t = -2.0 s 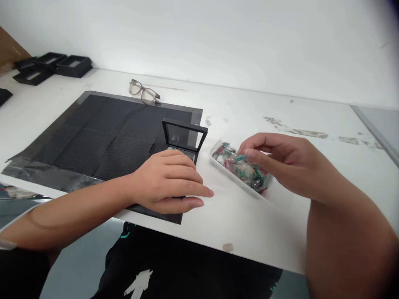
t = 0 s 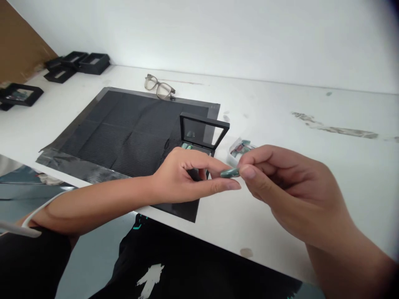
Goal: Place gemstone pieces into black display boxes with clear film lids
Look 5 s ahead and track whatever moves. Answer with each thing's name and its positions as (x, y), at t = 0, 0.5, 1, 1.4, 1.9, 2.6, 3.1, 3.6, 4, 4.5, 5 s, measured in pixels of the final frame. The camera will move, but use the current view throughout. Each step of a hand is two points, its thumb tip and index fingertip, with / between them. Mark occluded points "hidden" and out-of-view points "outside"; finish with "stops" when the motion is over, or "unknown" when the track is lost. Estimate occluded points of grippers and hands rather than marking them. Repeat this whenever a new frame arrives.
green patterned gemstone piece: (230, 174) (231, 162) (230, 172) (228, 170) (239, 167) (246, 180) (254, 184) (247, 185) (244, 182) (219, 168) (213, 162)
blue-grey gemstone piece: hidden hidden hidden hidden hidden hidden hidden hidden (233, 207) (171, 160) hidden
left hand: (239, 194)/(233, 185) (231, 176)/(222, 169) (232, 188)/(223, 178) (230, 183)/(220, 175) (231, 185)/(239, 176) (231, 187)/(231, 191) (232, 189)/(234, 191) (232, 186)/(236, 188) (225, 219)/(214, 210) (186, 165)/(171, 163) (154, 95)/(142, 110)
right hand: (240, 166)/(241, 178) (234, 169)/(238, 174) (227, 176)/(226, 168) (233, 175)/(228, 170) (239, 177)/(239, 159) (242, 183)/(231, 164) (265, 186)/(228, 178) (243, 186)/(218, 177) (238, 187)/(227, 172) (223, 176)/(219, 161) (212, 168)/(216, 158)

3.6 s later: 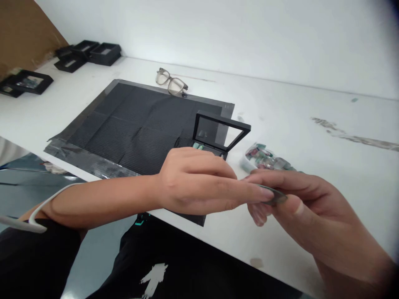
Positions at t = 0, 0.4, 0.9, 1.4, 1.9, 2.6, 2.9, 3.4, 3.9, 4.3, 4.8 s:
green patterned gemstone piece: (277, 196) (274, 193) (234, 172) (226, 165) (207, 152) (203, 152) (201, 151) (205, 147) stops
blue-grey gemstone piece: hidden (256, 218) (194, 162) hidden hidden hidden hidden hidden hidden hidden hidden
left hand: (256, 195)/(261, 198) (246, 230)/(233, 219) (215, 171)/(191, 165) (170, 90)/(156, 105) (177, 113)/(169, 117) (185, 133)/(177, 137) (192, 141)/(185, 144) (195, 147)/(201, 142) (196, 150)/(200, 152) (199, 154)/(204, 155) (197, 149)/(201, 147)
right hand: (272, 197)/(241, 184) (265, 197)/(253, 180) (238, 181)/(235, 165) (225, 171)/(229, 161) (206, 158)/(211, 147) (214, 156)/(206, 152) (205, 158)/(206, 152) (215, 151)/(213, 150) (216, 150)/(213, 151) (216, 150)/(212, 152) (215, 151)/(211, 149)

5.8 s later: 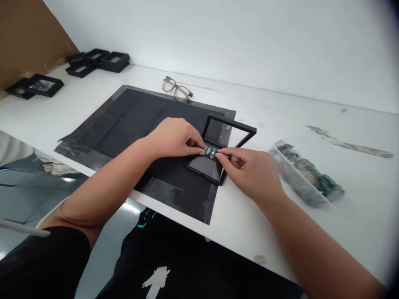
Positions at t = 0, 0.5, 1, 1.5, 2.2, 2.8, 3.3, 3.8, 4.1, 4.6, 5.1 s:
clear plastic tub of gemstone pieces: (306, 174) (306, 174) (306, 174) (260, 189) (251, 184) (254, 186) (255, 186) (256, 186) (258, 187) (262, 188) (262, 188)
pale green gemstone piece: hidden hidden hidden hidden hidden hidden hidden hidden hidden (284, 172) (255, 181)
left hand: (201, 152)/(201, 148) (209, 152)/(203, 146) (235, 194)/(209, 186) (234, 205)/(245, 190) (232, 195)/(234, 187) (232, 194)/(233, 187) (231, 193)/(234, 188) (231, 194)/(232, 186) (230, 193)/(233, 187) (244, 210)/(249, 187) (263, 205)/(243, 188)
right hand: (220, 155)/(218, 156) (221, 153)/(220, 155) (315, 155)/(320, 157) (288, 155)/(293, 154) (253, 190)/(251, 192) (248, 190)/(244, 187) (247, 183)/(247, 183) (247, 183)/(253, 187) (252, 181)/(259, 182) (285, 164)/(276, 178) (251, 183)/(260, 193)

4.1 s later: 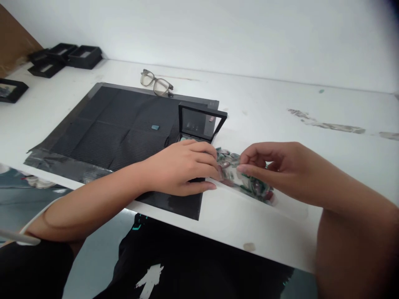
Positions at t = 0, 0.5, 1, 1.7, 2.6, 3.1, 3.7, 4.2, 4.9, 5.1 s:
pale green gemstone piece: hidden (260, 161) (234, 173) (216, 159) (231, 178) (225, 166) (222, 163) (220, 164) stops
left hand: (215, 187)/(218, 180) (227, 203)/(231, 179) (243, 197)/(224, 181) (220, 166)/(205, 169) (236, 191)/(223, 188) (234, 187)/(218, 179) (223, 176)/(215, 171) (222, 173)/(212, 170) (222, 160)/(211, 170) (228, 156)/(214, 171)
right hand: (236, 171)/(244, 172) (261, 152)/(255, 168) (230, 176)/(241, 184) (230, 164)/(240, 172) (241, 156)/(246, 138) (225, 173)/(221, 162) (223, 167)/(224, 159) (220, 168)/(222, 161) stops

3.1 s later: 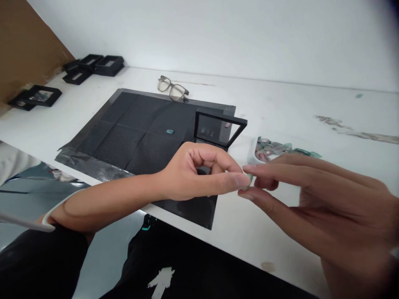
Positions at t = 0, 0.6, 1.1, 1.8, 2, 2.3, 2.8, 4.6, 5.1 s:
clear plastic tub of gemstone pieces: (284, 154) (284, 154) (284, 154) (284, 154) (284, 154) (284, 154) (284, 154) (284, 154) (265, 200)
pale green gemstone piece: (249, 179) (244, 175) (241, 175) (236, 175) (238, 176) (252, 163) (211, 153) hidden (203, 146)
left hand: (259, 202)/(239, 190) (244, 187)/(235, 181) (242, 185)/(231, 180) (243, 171)/(230, 180) (250, 168)/(233, 181) (189, 97)/(177, 144) (189, 106)/(183, 148) (237, 228)/(233, 197) (236, 230)/(237, 197)
right hand: (245, 184)/(244, 174) (242, 177)/(246, 170) (239, 178)/(243, 172) (239, 178)/(237, 172) (241, 178)/(241, 172) (247, 170)/(254, 155) (214, 158)/(214, 153) (336, 149)/(340, 143) (285, 166)/(283, 162)

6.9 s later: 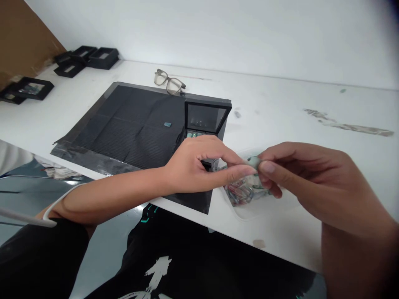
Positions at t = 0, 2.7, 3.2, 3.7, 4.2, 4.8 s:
pale green gemstone piece: (254, 162) (236, 153) (242, 158) (241, 164) (240, 173) (227, 160)
left hand: (255, 182)/(248, 176) (242, 155)/(221, 160) (250, 166)/(229, 168) (240, 162)/(226, 170) (241, 176)/(237, 168) (228, 164)/(219, 163)

